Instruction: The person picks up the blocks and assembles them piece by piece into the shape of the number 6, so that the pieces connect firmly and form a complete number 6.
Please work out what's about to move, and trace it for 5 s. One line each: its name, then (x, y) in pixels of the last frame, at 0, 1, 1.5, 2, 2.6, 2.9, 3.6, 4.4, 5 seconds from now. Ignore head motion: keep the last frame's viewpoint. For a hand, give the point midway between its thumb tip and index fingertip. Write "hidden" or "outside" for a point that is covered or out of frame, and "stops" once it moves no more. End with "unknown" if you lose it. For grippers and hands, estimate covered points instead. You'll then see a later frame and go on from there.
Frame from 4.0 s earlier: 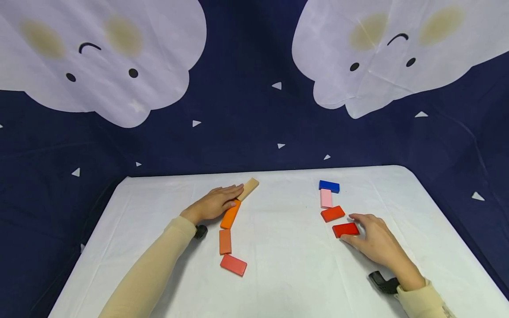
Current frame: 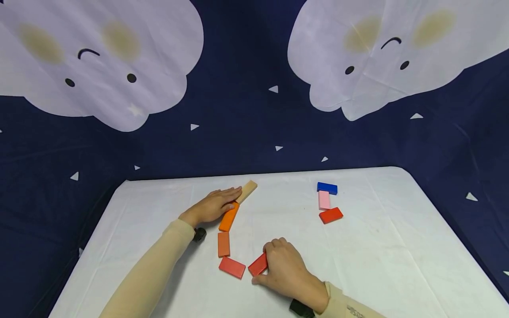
right hand: (260, 270) (259, 271) (271, 252) (296, 231) (318, 222) (325, 216) (334, 213) stops

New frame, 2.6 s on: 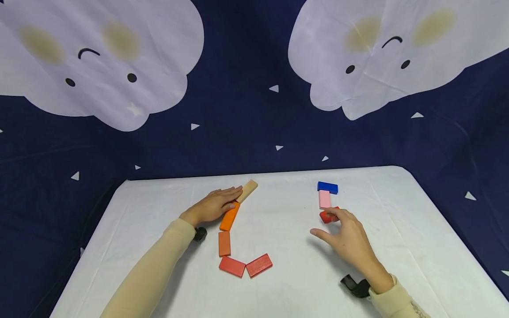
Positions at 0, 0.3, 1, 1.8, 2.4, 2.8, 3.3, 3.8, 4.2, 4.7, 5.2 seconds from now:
bright red block: (330, 216) (330, 216) (330, 216) (331, 214) (333, 213) (331, 213) (321, 221) (307, 228) (301, 231) (293, 235) (288, 238)
right hand: (318, 221) (326, 216) (334, 212) (332, 216) (333, 215) (332, 214) (321, 222) (308, 230) (301, 234) (292, 237) (287, 241)

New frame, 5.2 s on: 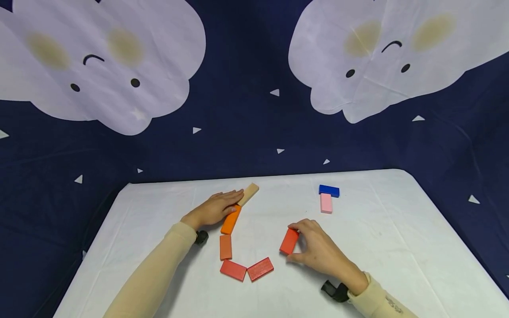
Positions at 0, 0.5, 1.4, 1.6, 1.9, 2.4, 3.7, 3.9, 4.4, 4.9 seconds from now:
bright red block: (289, 241) (283, 246) (279, 249) stops
right hand: (289, 244) (283, 248) (278, 251) (277, 251) (277, 251) (277, 252) (311, 217) (316, 212) (325, 201) (325, 197)

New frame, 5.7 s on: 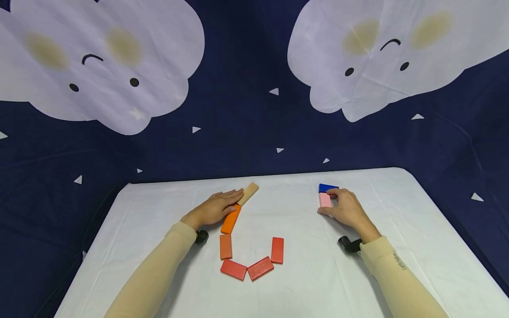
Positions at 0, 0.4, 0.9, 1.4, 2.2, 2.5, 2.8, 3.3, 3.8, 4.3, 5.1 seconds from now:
pink block: (324, 201) (325, 202) (322, 201) (316, 202) (303, 206) (298, 207) (293, 209) (287, 213) (281, 218) (278, 222) (276, 225)
right hand: (325, 201) (324, 202) (322, 201) (317, 201) (302, 206) (297, 208) (292, 210) (285, 214) (280, 219) (276, 224) (275, 226)

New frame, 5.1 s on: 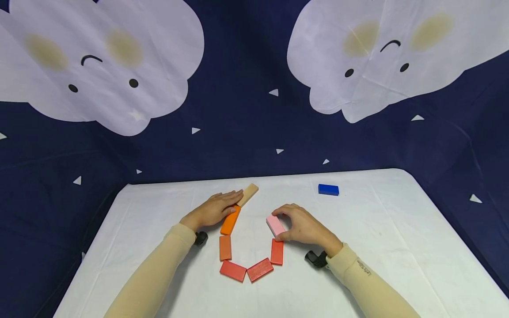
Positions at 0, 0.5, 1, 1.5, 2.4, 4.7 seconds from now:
right hand: (274, 227) (274, 228) (273, 228) (273, 229) (282, 216) (331, 185)

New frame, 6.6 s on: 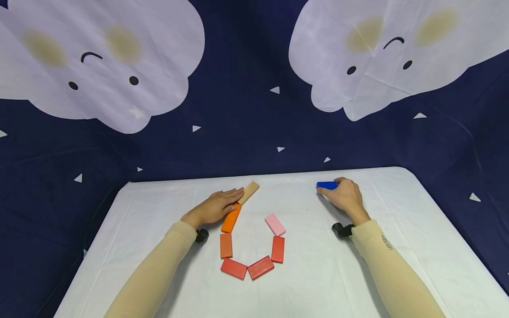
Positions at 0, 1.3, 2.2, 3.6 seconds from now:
blue block: (327, 185) (299, 192) (274, 203) (246, 222)
right hand: (329, 185) (299, 191) (274, 203) (246, 224)

